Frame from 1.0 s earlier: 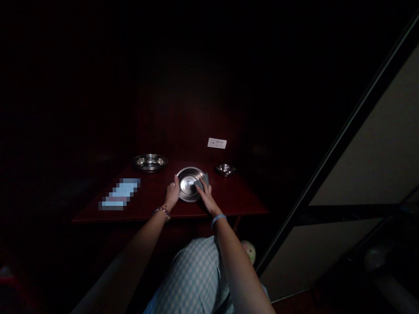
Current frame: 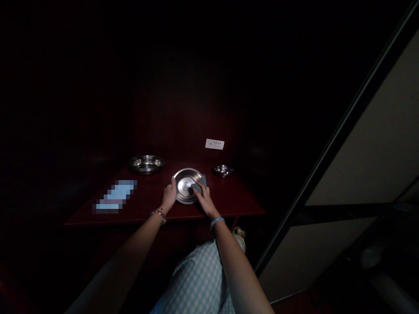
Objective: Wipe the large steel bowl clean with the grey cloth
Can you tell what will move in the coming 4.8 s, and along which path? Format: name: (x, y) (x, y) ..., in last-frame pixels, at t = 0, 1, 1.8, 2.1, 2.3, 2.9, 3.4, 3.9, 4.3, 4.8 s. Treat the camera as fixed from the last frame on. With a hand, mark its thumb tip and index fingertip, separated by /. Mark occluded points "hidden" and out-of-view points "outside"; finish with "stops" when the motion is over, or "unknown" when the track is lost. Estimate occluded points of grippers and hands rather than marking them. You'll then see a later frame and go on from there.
right hand: (195, 189)/(197, 182) (203, 186)/(205, 182) (203, 188)/(204, 189) (202, 189)/(205, 189) (202, 189)/(202, 191) (202, 188)/(201, 195) stops

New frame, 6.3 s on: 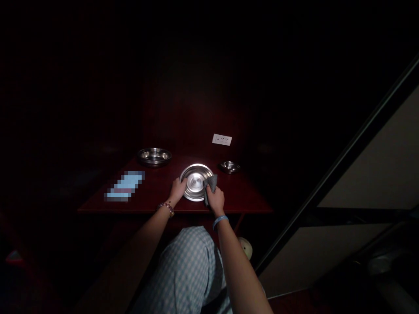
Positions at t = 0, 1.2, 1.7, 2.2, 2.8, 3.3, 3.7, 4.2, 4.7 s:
grey cloth: (211, 185) (211, 185) (210, 183) (209, 181) (209, 168) (192, 177) stops

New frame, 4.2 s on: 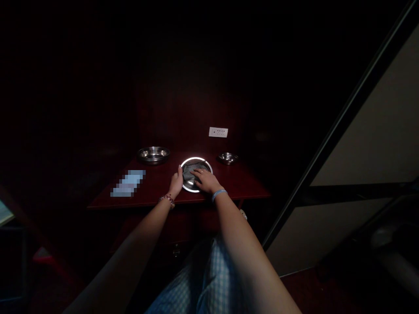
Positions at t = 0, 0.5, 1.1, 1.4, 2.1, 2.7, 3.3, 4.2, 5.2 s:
grey cloth: (191, 172) (191, 172) (192, 175) (191, 174) (190, 174) (190, 173) (190, 175) (191, 181) (197, 168)
right hand: (196, 181)/(190, 171) (196, 181)/(190, 172) (194, 183)/(191, 173) (193, 182)/(190, 173) (192, 179)/(190, 173) (191, 179)/(189, 173) (191, 180)/(189, 173) (191, 182)/(189, 179) (203, 168)/(200, 163)

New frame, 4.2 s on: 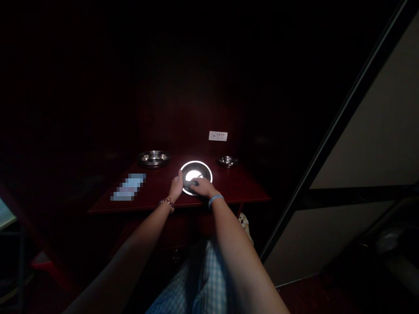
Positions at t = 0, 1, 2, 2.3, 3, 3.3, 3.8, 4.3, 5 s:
grey cloth: (191, 185) (197, 171) (195, 174) (200, 175) (198, 179) (195, 179) (190, 180) (189, 177) (196, 174)
right hand: (191, 186)/(189, 182) (203, 171)/(200, 167) (197, 174)/(198, 166) (203, 174)/(206, 168) (202, 181)/(198, 173) (197, 186)/(196, 174) (188, 186)/(185, 177) (189, 184)/(185, 178) (197, 181)/(196, 173)

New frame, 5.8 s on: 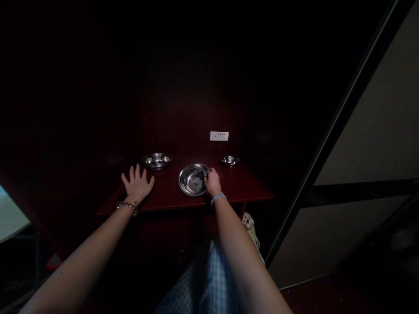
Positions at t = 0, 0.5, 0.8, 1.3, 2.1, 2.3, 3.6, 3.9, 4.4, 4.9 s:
grey cloth: (198, 180) (198, 179) (198, 179) (197, 181) (187, 182) (186, 184) (193, 176) (200, 175) (206, 175) (206, 180)
left hand: (154, 177)/(147, 170) (177, 177)/(171, 168) (185, 172)/(184, 171) (185, 174)/(185, 167) (181, 173)/(184, 173) stops
right hand: (206, 176)/(203, 174) (205, 177)/(202, 172) (205, 177)/(201, 172) (203, 182)/(199, 175) (185, 190)/(185, 178) (186, 190)/(183, 180) (198, 173)/(198, 169) (208, 169)/(208, 169) (215, 169)/(218, 170) (214, 175)/(223, 168)

